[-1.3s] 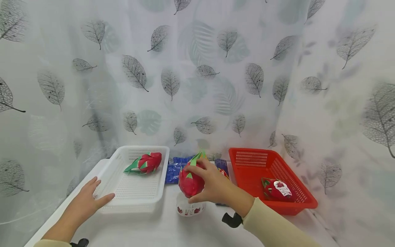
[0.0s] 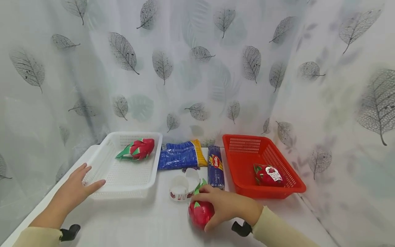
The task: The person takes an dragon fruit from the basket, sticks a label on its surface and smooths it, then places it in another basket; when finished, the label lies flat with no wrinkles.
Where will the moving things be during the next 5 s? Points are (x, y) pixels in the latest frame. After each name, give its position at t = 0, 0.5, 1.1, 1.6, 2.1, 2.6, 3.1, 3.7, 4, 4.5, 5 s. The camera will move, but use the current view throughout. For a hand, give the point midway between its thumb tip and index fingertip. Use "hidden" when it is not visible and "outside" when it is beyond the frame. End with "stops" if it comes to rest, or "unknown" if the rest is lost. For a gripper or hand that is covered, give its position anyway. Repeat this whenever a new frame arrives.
pink dragon fruit: (201, 211) (199, 206) (198, 197) (200, 198) (201, 195) stops
curled white strip of labels: (181, 188) (181, 188) (181, 188) (181, 188) (181, 188) (186, 191) (185, 190) (187, 168) (186, 174) (184, 183) (184, 183)
right hand: (200, 216) (197, 210) (198, 197) (200, 196) stops

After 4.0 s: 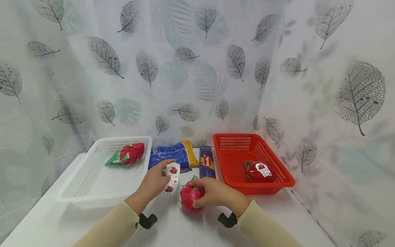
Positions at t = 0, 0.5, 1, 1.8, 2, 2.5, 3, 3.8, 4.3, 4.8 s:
curled white strip of labels: (172, 178) (170, 186) (170, 186) (174, 183) (174, 189) (175, 189) (177, 191) (175, 193) (173, 199) (174, 197)
left hand: (174, 169) (172, 185) (176, 174) (175, 174) (177, 175) (177, 181) stops
right hand: (192, 197) (192, 197) (193, 197) (180, 179) (174, 180) (175, 185) stops

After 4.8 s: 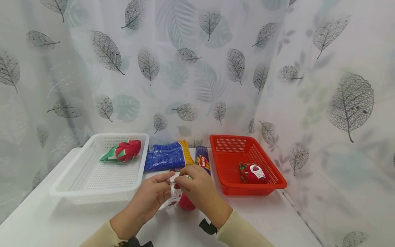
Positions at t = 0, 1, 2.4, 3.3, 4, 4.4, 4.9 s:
curled white strip of labels: (173, 193) (170, 199) (166, 197) (161, 185) stops
white label with red fruit print: hidden hidden (201, 174) (204, 179) (201, 189) (192, 194) (188, 195)
left hand: (174, 179) (171, 174) (180, 173) (194, 195) (187, 202) (186, 200) (184, 200)
right hand: (176, 183) (177, 183) (207, 170) (206, 175) (200, 184) (191, 191) (186, 194)

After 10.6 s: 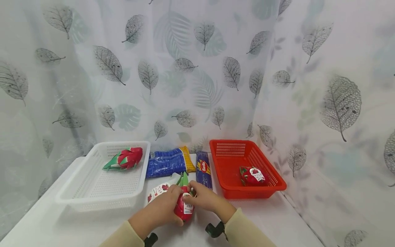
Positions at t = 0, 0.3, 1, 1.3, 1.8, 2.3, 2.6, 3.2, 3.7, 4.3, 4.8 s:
pink dragon fruit: (184, 204) (184, 199) (183, 203) (184, 203) (188, 198) (208, 179) (226, 164) (232, 168) (231, 177) stops
white label with red fruit print: (188, 204) (191, 200) (195, 200) (196, 200) (199, 200) (220, 183) (239, 167) hidden hidden hidden hidden
left hand: (186, 208) (188, 202) (183, 203) (182, 204) (181, 205) (197, 200) (216, 196) (227, 179) stops
right hand: (186, 198) (183, 199) (183, 205) (183, 205) (188, 201) (209, 180) (228, 165) (234, 168) (233, 175) (231, 180) (232, 179)

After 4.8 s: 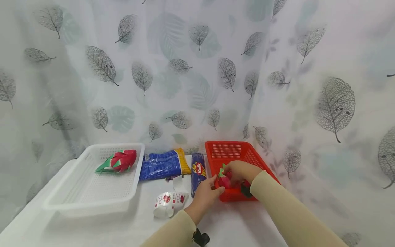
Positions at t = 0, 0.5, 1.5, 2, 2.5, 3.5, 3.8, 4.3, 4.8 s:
pink dragon fruit: (122, 161) (122, 161) (122, 161) (122, 161) (122, 161) (119, 166) (116, 177) (112, 182) (104, 170)
left hand: (221, 181) (220, 181) (134, 182) unknown
right hand: (227, 180) (228, 180) (227, 178) (221, 172) (149, 165) (121, 166) (113, 179) (105, 186) (100, 173)

